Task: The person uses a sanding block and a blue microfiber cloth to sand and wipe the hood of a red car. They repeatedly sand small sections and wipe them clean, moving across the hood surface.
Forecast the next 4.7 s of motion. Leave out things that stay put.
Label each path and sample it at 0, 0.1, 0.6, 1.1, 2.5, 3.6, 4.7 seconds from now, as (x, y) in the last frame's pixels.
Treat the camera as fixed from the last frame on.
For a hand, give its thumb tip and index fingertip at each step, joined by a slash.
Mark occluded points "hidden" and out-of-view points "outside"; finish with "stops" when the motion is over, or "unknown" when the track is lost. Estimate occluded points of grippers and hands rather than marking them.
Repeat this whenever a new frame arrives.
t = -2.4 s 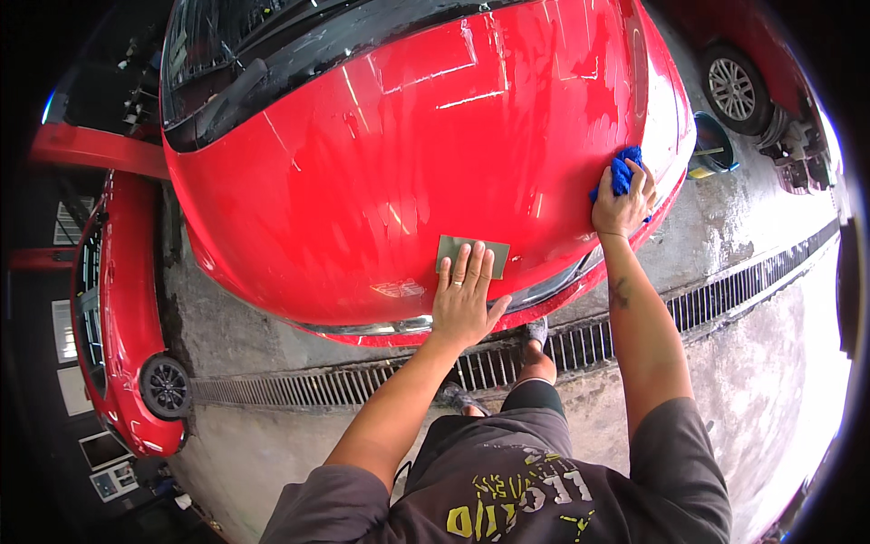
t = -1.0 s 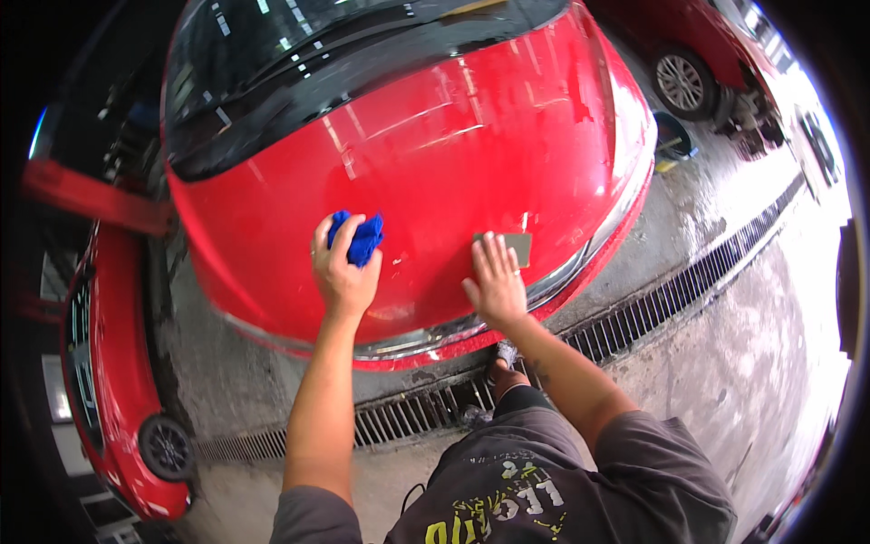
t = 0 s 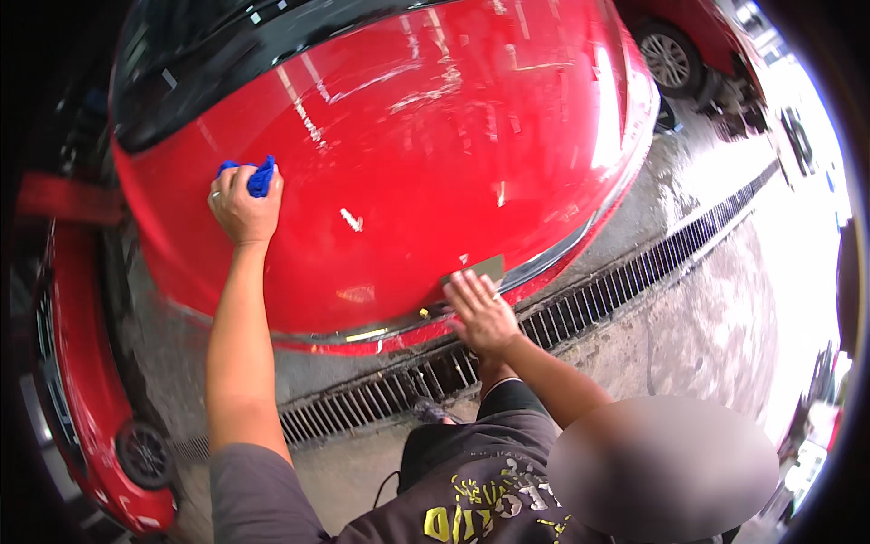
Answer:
blue microfiber cloth: (253, 178) (208, 222) (192, 277) (191, 263) (191, 271) (197, 272) (195, 262)
gray-green sanding block: (476, 276) (476, 275) (366, 66) (464, 275) (406, 243) (317, 73) (424, 280)
left hand: (273, 172)/(250, 170) (232, 213)/(202, 211) (204, 261)/(177, 267) (206, 252)/(178, 259) stops
right hand: (446, 321)/(445, 282) (450, 317)/(451, 277) (334, 123)/(351, 61) (436, 308)/(444, 259) (381, 283)/(391, 219) (282, 133)/(302, 71) (408, 316)/(405, 268)

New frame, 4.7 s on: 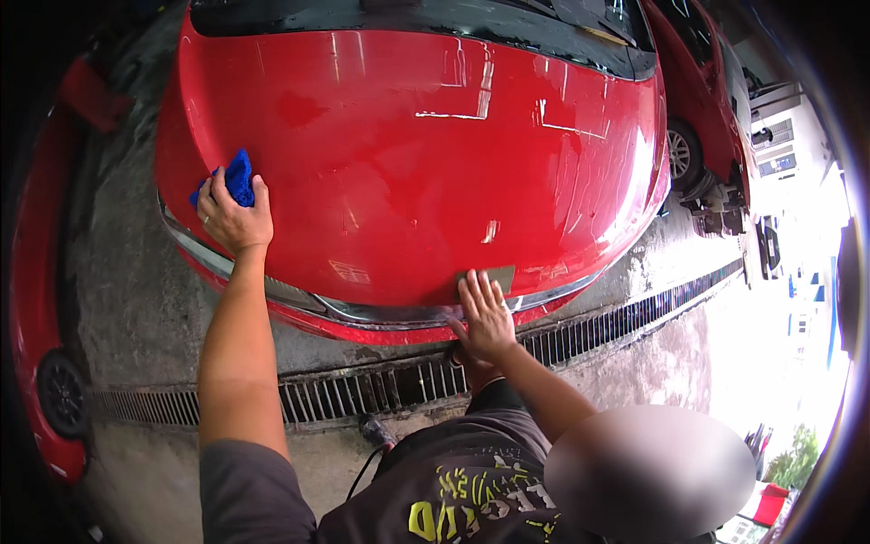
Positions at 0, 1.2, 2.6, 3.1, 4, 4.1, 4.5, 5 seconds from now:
gray-green sanding block: (487, 283) (443, 140) (430, 120) (412, 75) (409, 113) (434, 227) (395, 75) (446, 281)
right hand: (443, 314)/(458, 268) (395, 179)/(424, 124) (379, 155)/(410, 104) (365, 109)/(386, 63) (356, 163)/(386, 100) (384, 277)/(405, 213) (338, 126)/(370, 68) (415, 323)/(419, 277)

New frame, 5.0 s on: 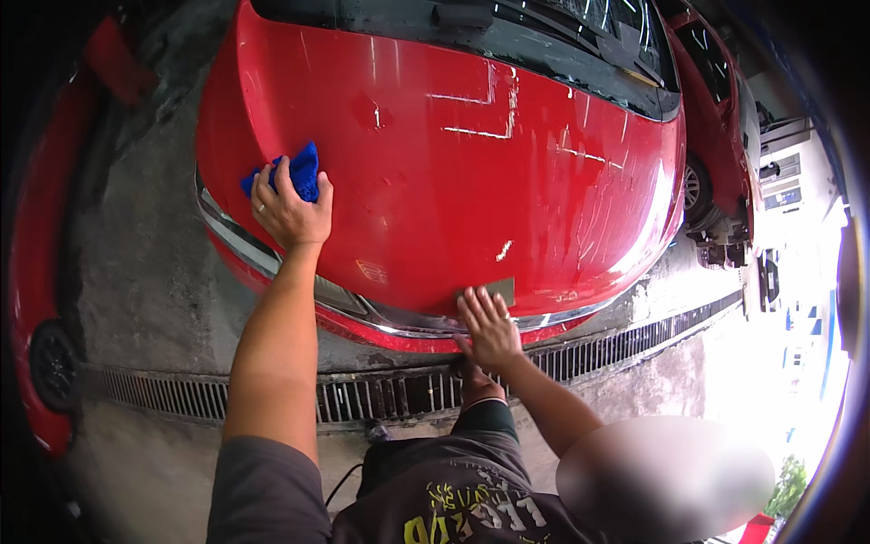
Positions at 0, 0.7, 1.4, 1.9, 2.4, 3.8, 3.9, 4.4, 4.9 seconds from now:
blue microfiber cloth: (292, 174) (276, 183) (279, 168) (272, 171) (278, 162) (273, 163) (274, 168) (279, 159) (281, 168)
gray-green sanding block: (485, 296) (457, 239) (445, 102) (431, 120) (494, 285) (468, 293) (447, 215) (468, 305) (397, 88)
left hand: (322, 174)/(286, 157) (304, 183)/(268, 164) (305, 170)/(272, 149) (297, 172)/(265, 152) (303, 164)/(270, 145) (296, 165)/(265, 144) (297, 171)/(266, 149) (307, 163)/(274, 141) (309, 169)/(276, 149)
right hand: (451, 333)/(460, 290) (407, 284)/(430, 224) (389, 130)/(423, 82) (382, 162)/(400, 108) (456, 320)/(472, 274) (431, 347)/(436, 297) (390, 267)/(410, 206) (432, 346)/(441, 302) (340, 117)/(368, 71)

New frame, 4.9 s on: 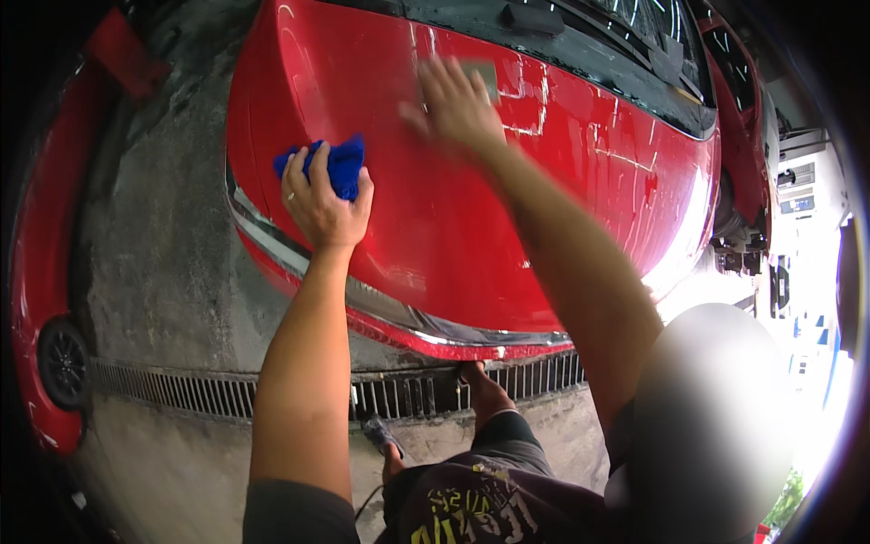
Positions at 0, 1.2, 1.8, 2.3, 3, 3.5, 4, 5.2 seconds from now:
blue microfiber cloth: (330, 166) (325, 170) (329, 162) (313, 165) (510, 103) (365, 93) (257, 177) (260, 174)
gray-green sanding block: (461, 83) (442, 120) (528, 261) (506, 265) (466, 228) (491, 283) (394, 126) (449, 259)
left hand: (363, 168)/(324, 144) (351, 178)/(321, 147) (356, 164)/(329, 144) (338, 166)/(313, 147) (523, 111)/(505, 105) (385, 99)/(360, 94) (285, 172)/(243, 165) (291, 175)/(254, 162)
right hand: (398, 111)/(426, 61) (392, 158)/(407, 104) (493, 309)/(499, 258) (468, 323)/(467, 272) (449, 298)/(444, 237) (472, 331)/(472, 285) (355, 182)/(373, 117) (419, 315)/(427, 261)

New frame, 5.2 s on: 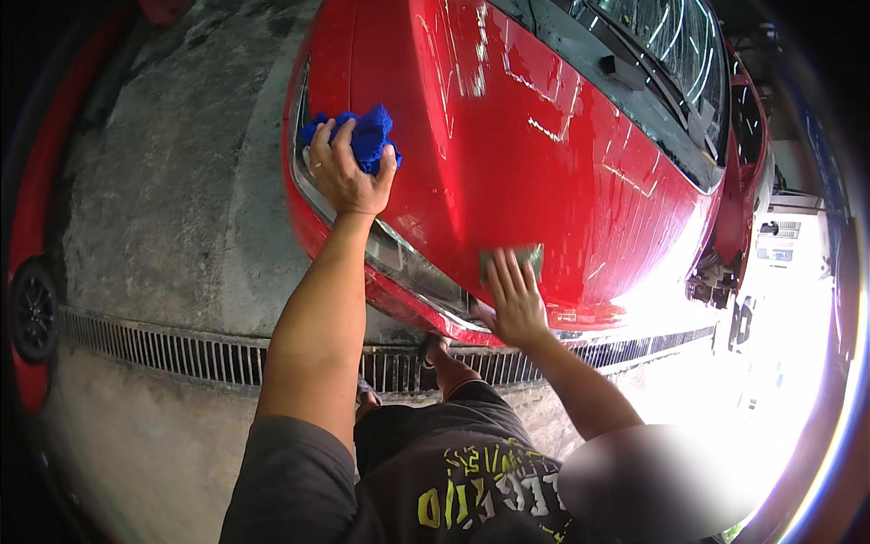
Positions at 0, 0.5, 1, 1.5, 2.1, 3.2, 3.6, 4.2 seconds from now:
blue microfiber cloth: (357, 137) (355, 146) (362, 141) (361, 145) (332, 89) (340, 82) (333, 79) (333, 81)
gray-green sanding block: (511, 264) (464, 106) (471, 156) (450, 39) (454, 47) (449, 22) (468, 259) (521, 325)
left hand: (393, 150)/(352, 123) (393, 151)/(347, 124) (395, 151)/(355, 122) (389, 159)/(351, 129) (354, 98)/(329, 74) (359, 91)/(334, 67) (351, 83)/(326, 65) (346, 85)/(322, 66)
right hand: (474, 308)/(491, 261) (407, 148)/(443, 95) (417, 206)/(451, 138) (385, 63)/(430, 21) (394, 86)/(439, 36) (395, 43)/(436, 9) (454, 271)/(452, 261) (535, 339)/(545, 324)

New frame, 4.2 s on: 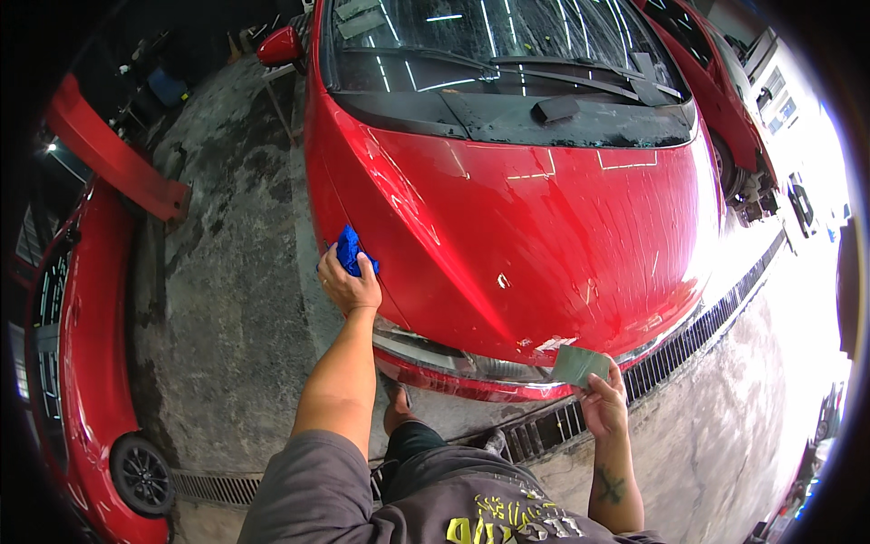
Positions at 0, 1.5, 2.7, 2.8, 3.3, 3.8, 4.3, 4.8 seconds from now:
blue microfiber cloth: (351, 253) (357, 269) stops
gray-green sanding block: (580, 367) (380, 158) (407, 126) (406, 125) (410, 122) (414, 123) stops
left hand: (361, 253)/(335, 244) (385, 277)/(353, 256) (386, 282)/(355, 258) stops
right hand: (596, 373)/(601, 356) (395, 183)/(375, 156) (397, 132)/(410, 126) (396, 132)/(407, 126) (401, 130)/(414, 121) stops

